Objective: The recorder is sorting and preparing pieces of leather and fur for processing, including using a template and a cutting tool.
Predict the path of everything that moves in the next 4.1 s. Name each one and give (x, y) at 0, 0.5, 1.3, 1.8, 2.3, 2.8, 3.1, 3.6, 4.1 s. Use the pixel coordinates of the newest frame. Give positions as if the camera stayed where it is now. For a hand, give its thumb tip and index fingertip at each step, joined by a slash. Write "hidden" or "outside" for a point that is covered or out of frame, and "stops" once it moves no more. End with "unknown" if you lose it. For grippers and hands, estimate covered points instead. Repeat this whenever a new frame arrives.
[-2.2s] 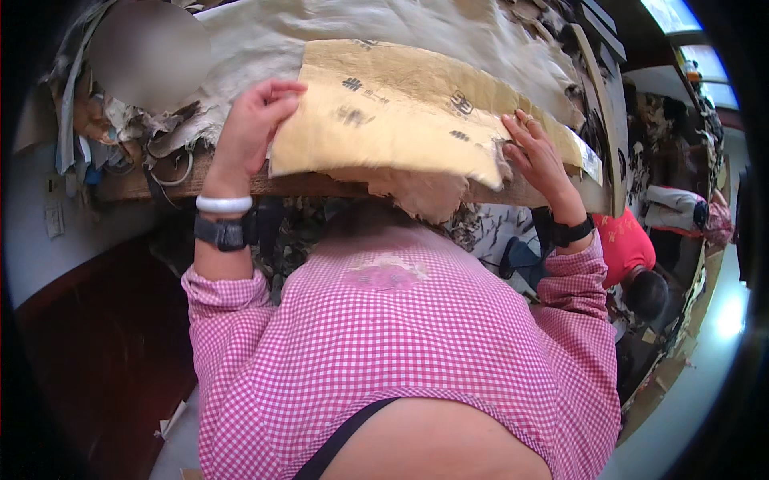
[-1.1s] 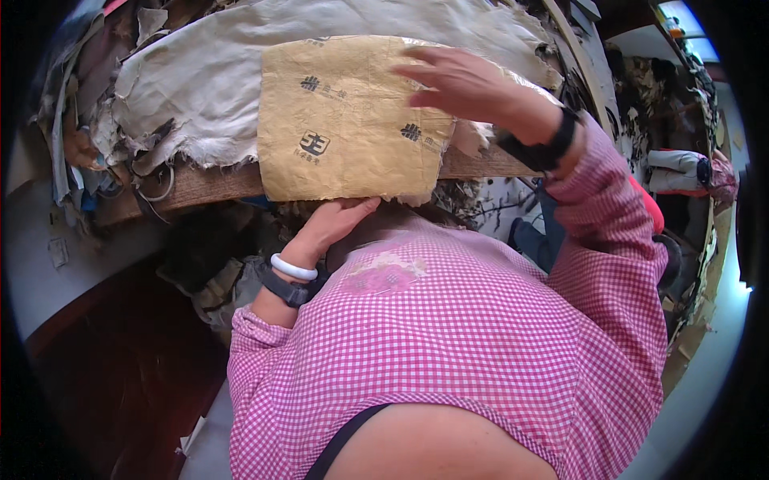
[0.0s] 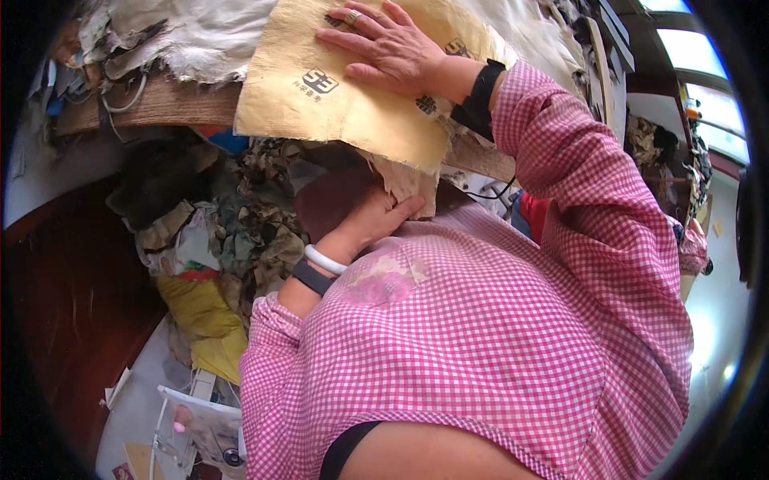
tan paper template: (361, 94) (381, 94) (424, 84) (417, 76) (390, 65) (383, 61) (385, 58) (401, 60) (462, 70)
dark fur pelt with white leather side: (222, 30) (239, 8) outside outside outside stops
left hand: (419, 200)/(416, 193) (400, 214)/(379, 208) (424, 123)/(441, 69) (419, 117)/(440, 65) (279, 86)/(276, 43) (228, 87)/(245, 67) (215, 52)/(229, 37) (319, 60)/outside (438, 104)/(477, 54)
right hand: (348, 70)/(323, 35) (367, 64)/(348, 28) (407, 185)/(402, 202) (405, 200)/(409, 207) (392, 161)/(387, 117) (380, 158)/(371, 105) (375, 151)/(360, 105) (348, 166)/(347, 109) (539, 139)/(549, 123)

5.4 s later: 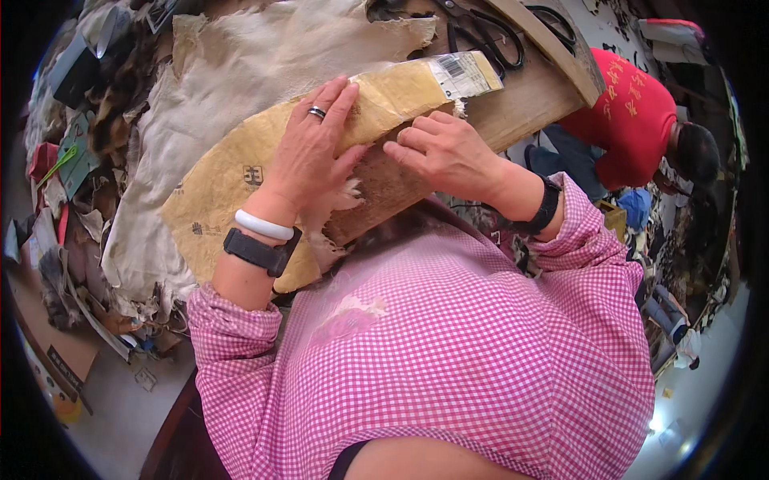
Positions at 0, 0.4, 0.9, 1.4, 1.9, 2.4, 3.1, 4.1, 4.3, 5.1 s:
tan paper template: (267, 150) (263, 147) (247, 153) (251, 158) (250, 162) (251, 161) (272, 162) (261, 187) (264, 216) (226, 236)
dark fur pelt with white leather side: (228, 90) (230, 84) (220, 88) (209, 103) (218, 88) (236, 81) stops
left hand: (357, 143)/(358, 89) (354, 121)/(349, 77) (342, 114)/(347, 72) (341, 107)/(352, 71) (339, 104)/(352, 69) (330, 112)/(336, 70) (249, 170)/(220, 142) (241, 162)/(208, 142) (234, 163)/(205, 144) (209, 254)/(179, 247)
right hand: (416, 166)/(394, 150) (379, 153)/(372, 143) (345, 150)/(335, 143) (351, 154)/(339, 147) (417, 128)/(393, 118) (454, 160)/(447, 153) (416, 67)/(414, 55) (301, 161)/(284, 139) (251, 201)/(221, 161) (273, 188)/(231, 160)

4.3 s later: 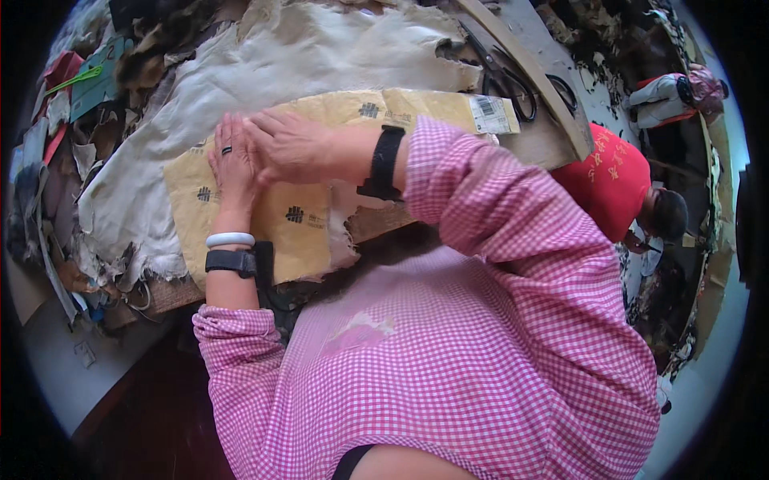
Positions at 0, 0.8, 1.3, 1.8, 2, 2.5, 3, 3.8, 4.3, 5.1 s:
tan paper template: (294, 192) (269, 190) (266, 186) (266, 190) (263, 192) (253, 194) (278, 186) (293, 181) stops
left hand: (259, 144)/(238, 115) (202, 229)/(171, 213) (198, 222)/(174, 207) (195, 226)/(173, 214) (189, 240)/(170, 229) (169, 256)/(162, 232) (233, 201)/(205, 162) (258, 204)/(246, 157) (253, 206)/(242, 161) (264, 209)/(253, 163)
right hand: (273, 181)/(257, 131) (295, 177)/(263, 137) (293, 173)/(263, 132) (286, 177)/(261, 134) (286, 169)/(260, 130) (286, 169)/(260, 131) (290, 176)/(265, 133) (272, 185)/(250, 142) (357, 91)/(358, 72) (259, 47)/(257, 11)

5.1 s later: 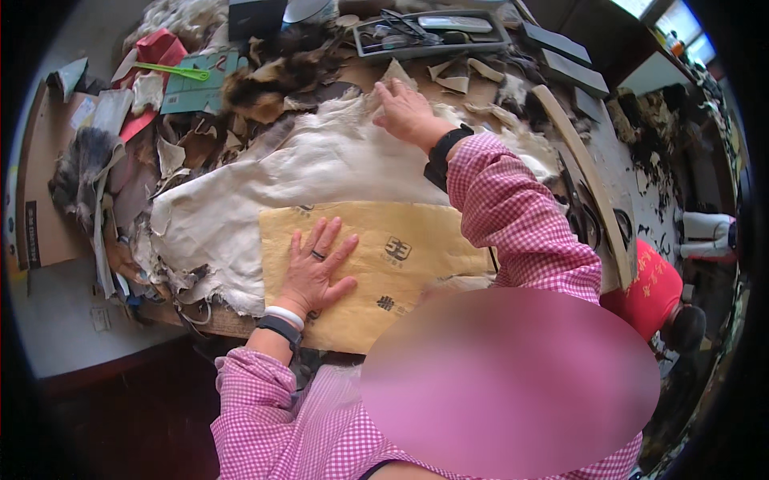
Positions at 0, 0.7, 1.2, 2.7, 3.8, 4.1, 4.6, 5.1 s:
dark fur pelt with white leather side: (348, 174) (346, 169) (340, 182) (371, 205) (375, 210) (364, 209) (343, 214) (337, 216)
left hand: (355, 282)/(356, 239) (357, 280)/(357, 237) (355, 278)/(351, 238) (348, 279)/(343, 260) (314, 297)/(316, 277) (352, 285)/(345, 269) (362, 282)/(350, 238) (363, 283)/(348, 239)
right hand: (379, 123)/(382, 84) (400, 101)/(418, 76) (387, 227)/(376, 221) (390, 281)/(374, 273) (376, 290)/(362, 279) (398, 280)/(383, 271) (402, 274)/(393, 264) (287, 143)/(265, 126)

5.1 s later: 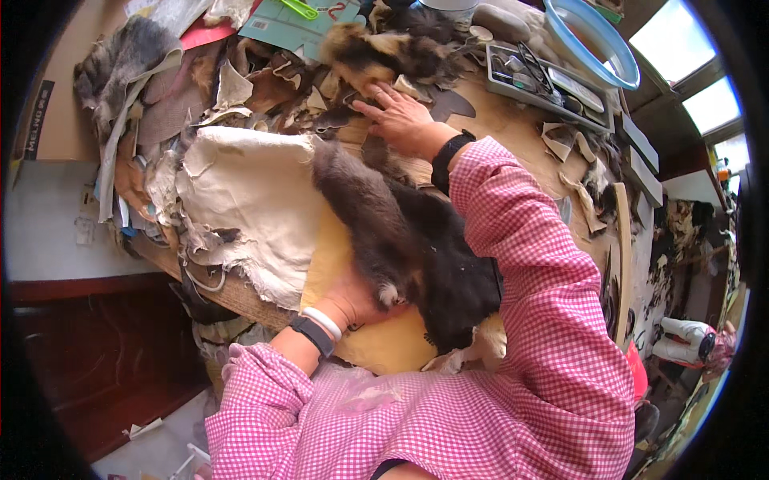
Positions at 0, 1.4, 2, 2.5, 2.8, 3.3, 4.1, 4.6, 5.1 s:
dark fur pelt with white leather side: (415, 234) (415, 234) (415, 234) (415, 234) (415, 234) (459, 232) (463, 227) (437, 178) (444, 165)
dark grey stone weight: hidden (392, 138) (381, 329) (398, 309) (395, 286) (408, 286) stops
left hand: (408, 306)/(406, 257) (405, 301)/(392, 256) (390, 285)/(393, 255) (391, 267)/(402, 245) (391, 263)/(392, 234) (401, 273)/(391, 239) (401, 273)/(395, 241) stops
right hand: (372, 129)/(356, 100) (386, 107)/(373, 122) (382, 348)/(379, 294) (403, 328)/(407, 278) (399, 302)/(406, 253) (457, 314)/(470, 300) (459, 318)/(486, 309) (568, 140)/(563, 154) (488, 269)/(485, 236)

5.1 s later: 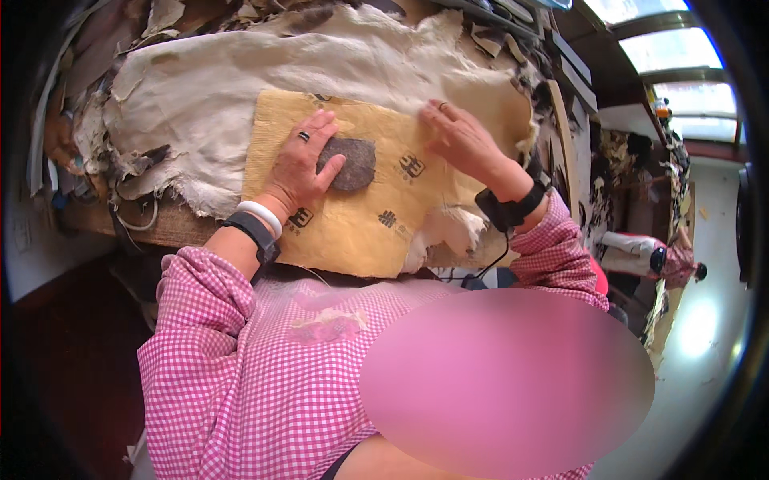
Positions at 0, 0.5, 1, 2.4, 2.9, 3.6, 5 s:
tan paper template: (384, 180) (384, 180) (403, 169) (423, 152) (452, 169) (454, 177) (404, 190)
dark fur pelt with white leather side: (361, 72) (361, 72) (361, 72) (431, 93) (446, 97) (476, 108) (409, 243)
left hand: (337, 159)/(337, 129) (324, 151)/(328, 125) (326, 147)/(329, 116) (496, 192)/(502, 184) (495, 217)/(519, 202) (454, 246)/(481, 207) (365, 246)/(366, 239)
right hand: (431, 148)/(423, 115) (543, 200)/(550, 187) (526, 234)/(533, 222) (519, 236)/(530, 224) (525, 235)/(528, 229) (526, 230)/(533, 219) (461, 231)/(450, 214)

